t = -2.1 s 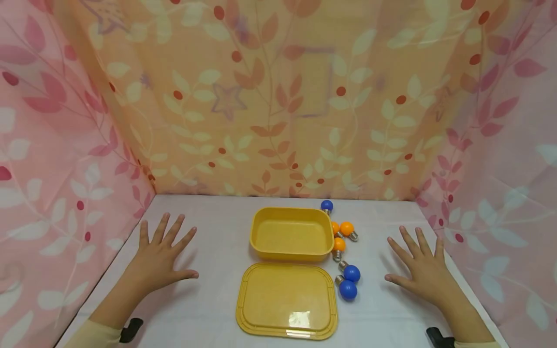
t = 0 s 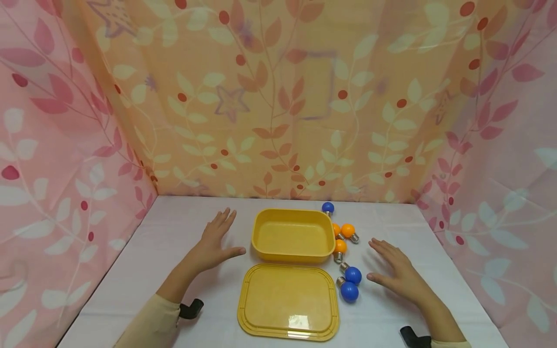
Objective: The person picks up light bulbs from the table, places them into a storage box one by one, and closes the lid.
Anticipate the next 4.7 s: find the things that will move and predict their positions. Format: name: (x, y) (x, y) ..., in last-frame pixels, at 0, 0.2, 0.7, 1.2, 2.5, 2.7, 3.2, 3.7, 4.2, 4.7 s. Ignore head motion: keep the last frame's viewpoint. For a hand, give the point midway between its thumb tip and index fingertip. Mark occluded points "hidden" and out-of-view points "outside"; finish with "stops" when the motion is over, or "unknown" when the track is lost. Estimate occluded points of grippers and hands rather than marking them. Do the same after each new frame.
blue light bulb: (352, 276) (352, 276) (352, 276) (352, 276) (353, 273) (354, 273) (358, 263) (344, 232) (316, 209) (293, 212)
left hand: (239, 233) (244, 232) (254, 234) (256, 237) stops
right hand: (368, 261) (365, 261) (363, 264) (359, 269) (355, 275) (356, 273) (360, 264) (347, 233) (317, 210) (294, 211)

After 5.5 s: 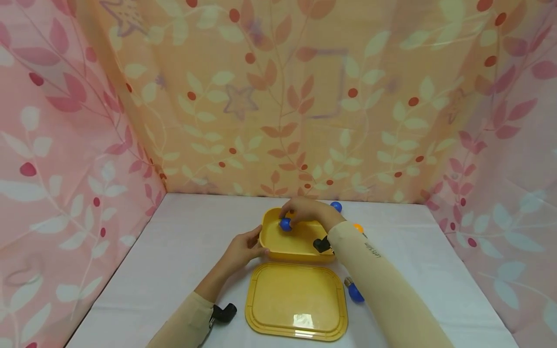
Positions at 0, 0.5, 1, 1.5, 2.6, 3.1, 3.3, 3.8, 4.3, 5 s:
blue light bulb: (355, 292) (355, 292) (355, 292) (355, 292) (355, 292) (355, 292) (355, 292) (356, 291) (357, 290) (358, 258)
right hand: (283, 223) (289, 216) (311, 211) (335, 226) (362, 276) (362, 290) (361, 293) (359, 293) (359, 291) (361, 260)

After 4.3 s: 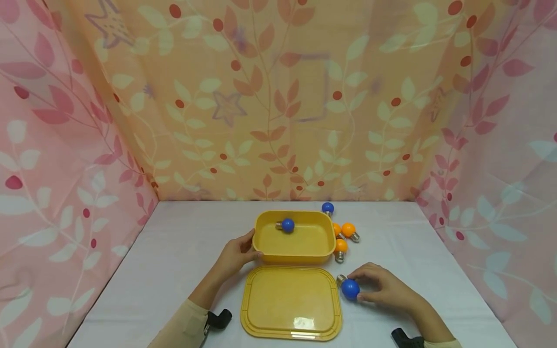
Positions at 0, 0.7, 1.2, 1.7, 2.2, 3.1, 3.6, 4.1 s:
blue light bulb: (350, 288) (349, 256) (335, 230) (312, 209) (294, 207) (274, 226) (273, 232) (276, 232)
right hand: (352, 289) (351, 258) (337, 232) (313, 210) (294, 208) (273, 227) (271, 228) (277, 224)

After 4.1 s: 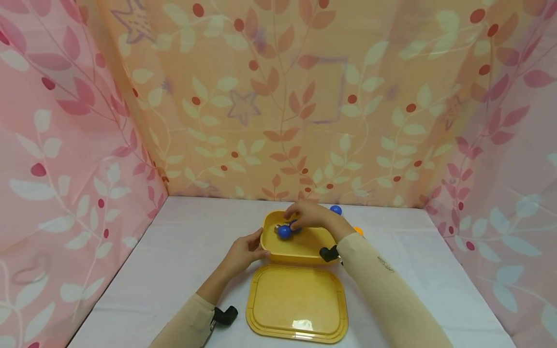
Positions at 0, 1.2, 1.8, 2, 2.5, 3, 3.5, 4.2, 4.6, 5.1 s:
right hand: (286, 224) (324, 234) (339, 232) (344, 232) (350, 238) (348, 247) (345, 250) (346, 250) (350, 248) (354, 242)

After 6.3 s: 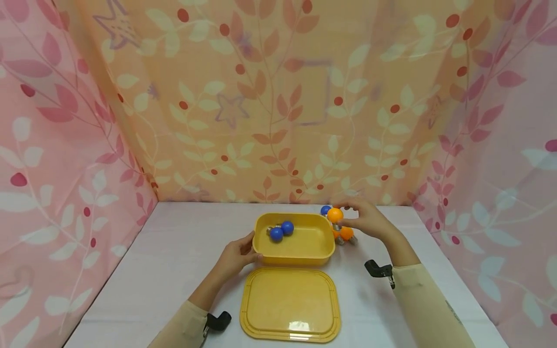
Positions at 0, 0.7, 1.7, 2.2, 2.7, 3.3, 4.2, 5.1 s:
orange light bulb: (335, 217) (313, 212) (279, 220) (271, 229) (266, 237) stops
right hand: (334, 216) (310, 212) (278, 220) (269, 230) (265, 237) (263, 239) (270, 229) (286, 236)

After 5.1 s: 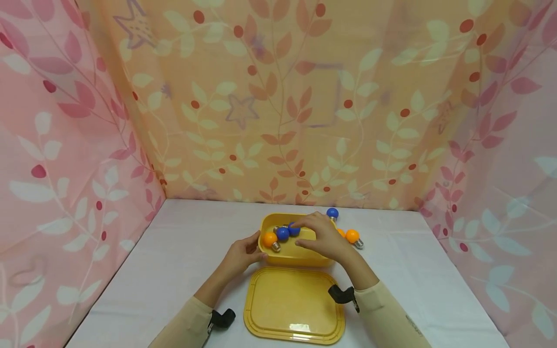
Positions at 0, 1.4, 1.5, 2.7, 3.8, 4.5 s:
orange light bulb: (352, 236) (352, 236) (352, 236) (353, 237) (355, 228) (328, 211)
right hand: (293, 236) (350, 221) (352, 222) (358, 242) (363, 232) (337, 214)

